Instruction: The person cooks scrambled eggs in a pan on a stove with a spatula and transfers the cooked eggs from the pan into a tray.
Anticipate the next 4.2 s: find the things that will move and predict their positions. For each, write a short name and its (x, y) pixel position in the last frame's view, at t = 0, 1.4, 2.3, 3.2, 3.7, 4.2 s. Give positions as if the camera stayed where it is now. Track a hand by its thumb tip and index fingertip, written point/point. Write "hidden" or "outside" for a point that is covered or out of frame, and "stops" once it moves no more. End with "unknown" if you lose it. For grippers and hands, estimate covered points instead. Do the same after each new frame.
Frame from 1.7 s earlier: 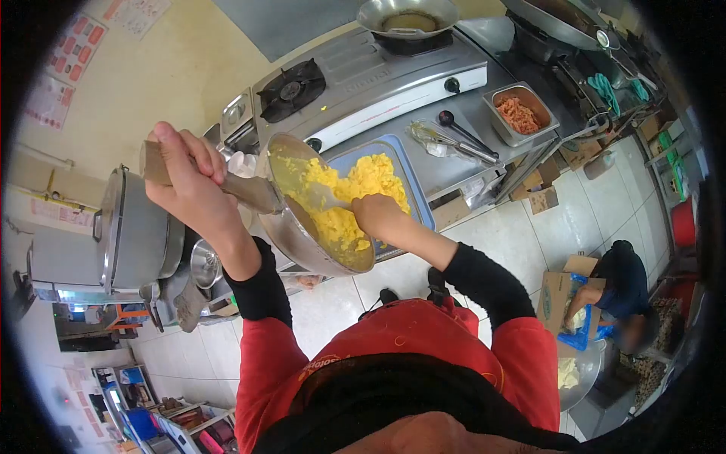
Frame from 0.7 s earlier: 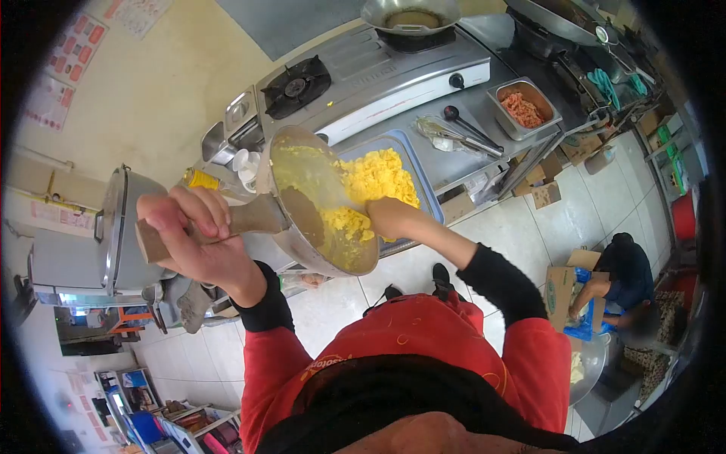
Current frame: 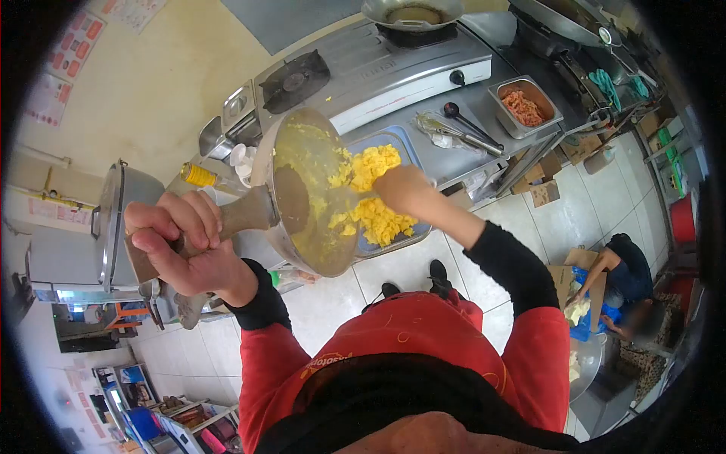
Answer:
frying pan with wooden handle: (304, 193) (301, 209) (271, 209) (277, 195) (272, 197) (278, 204)
white spatula: (365, 190) (352, 183) (300, 123) (286, 181) (309, 161) (296, 142)
scrambled eggs: (377, 195) (377, 187) (360, 213) stops
left hand: (128, 240)/(171, 236) (113, 240)/(158, 239) (87, 255)/(109, 253) (97, 239)/(120, 234) (94, 245)/(118, 240) (92, 234)/(115, 232)
right hand: (393, 194)/(390, 193) (375, 198)/(371, 187) (331, 117)/(306, 113) (290, 203)/(285, 202) (335, 162)/(311, 153) (319, 151)/(293, 140)

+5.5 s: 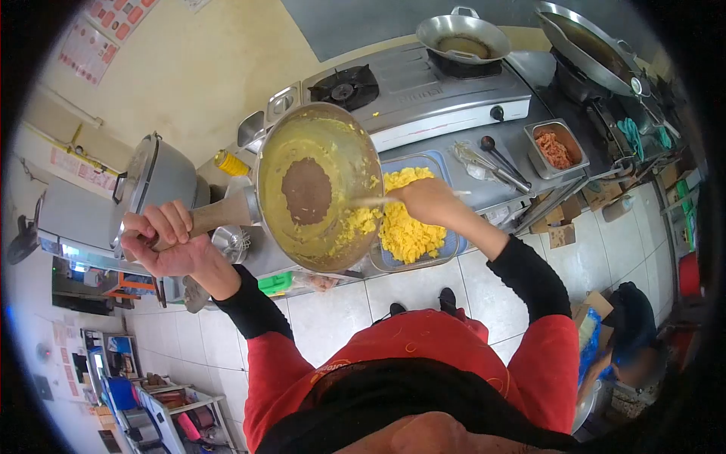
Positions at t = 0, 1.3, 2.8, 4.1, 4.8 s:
frying pan with wooden handle: (315, 190) (340, 183) (370, 187) (315, 75) (329, 71)
white spatula: (391, 200) (401, 200) (421, 172) (450, 188) (435, 208)
left hand: (119, 242)/(149, 236) (146, 242)/(181, 225) (229, 341)/(256, 277) (183, 115)/(201, 110) (235, 131)/(249, 127)
right hand: (412, 198)/(402, 194) (420, 193)/(419, 194) (441, 183)/(436, 178) (460, 210)/(459, 198) (440, 224)/(443, 213)

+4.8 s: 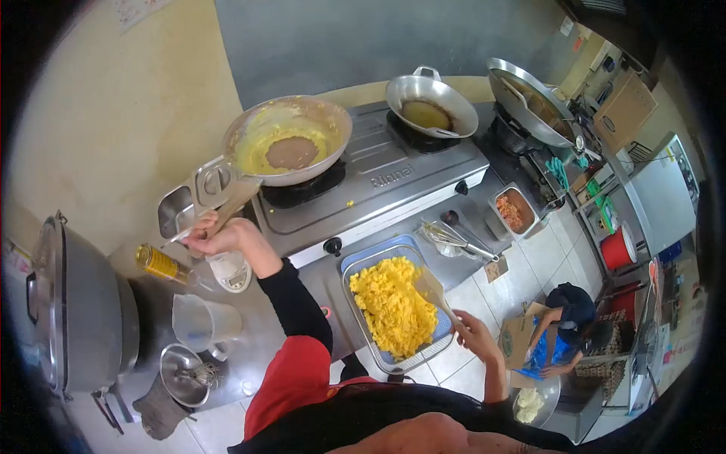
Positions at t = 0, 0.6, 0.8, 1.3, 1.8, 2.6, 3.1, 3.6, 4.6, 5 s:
white spatula: (446, 309) (407, 190) (393, 184) (385, 195) (424, 290) (442, 339) (438, 311) (457, 338) (408, 295) (431, 281)
left hand: (183, 242)/(203, 236) (372, 355)/(365, 348) (407, 370)/(403, 352) (399, 358)/(393, 348) (399, 356)/(395, 346) (396, 360)/(392, 348) (397, 361)/(392, 351) (398, 364)/(390, 350) stops
right hand: (457, 325)/(452, 312) (421, 192)/(412, 188) (402, 184)/(399, 183) (387, 190)/(389, 186) (439, 293)/(433, 288) (463, 348)/(448, 335) (457, 324)/(445, 310) (477, 346)/(464, 334) (426, 299)/(414, 291) (449, 288)/(438, 279)

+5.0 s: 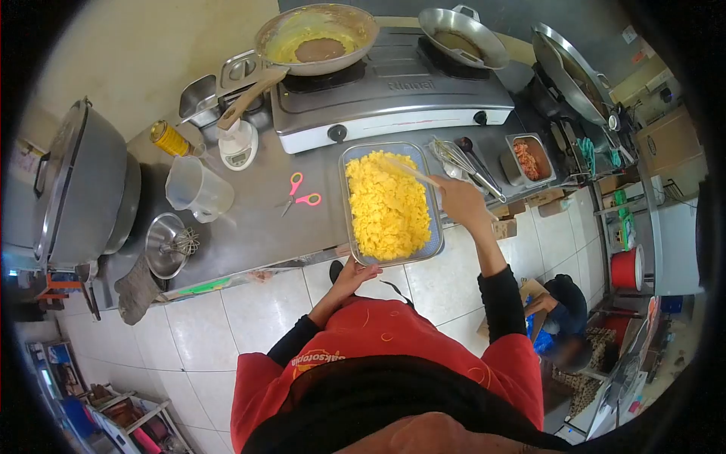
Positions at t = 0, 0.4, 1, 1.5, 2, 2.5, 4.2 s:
white spatula: (424, 178) (426, 193) (441, 243) (437, 229) (443, 221) (342, 48) (418, 41)
left hand: (375, 266)/(367, 248) (373, 264)/(368, 253) (373, 264)/(360, 257) (374, 265)/(368, 256) (371, 265)/(362, 252) (342, 269)/(340, 257) outside
right hand: (442, 190)/(433, 179) (438, 210)/(430, 193) (463, 270)/(455, 249) (459, 258)/(457, 240) (460, 248)/(457, 225) (370, 47)/(349, 38) (381, 392)/(365, 402)

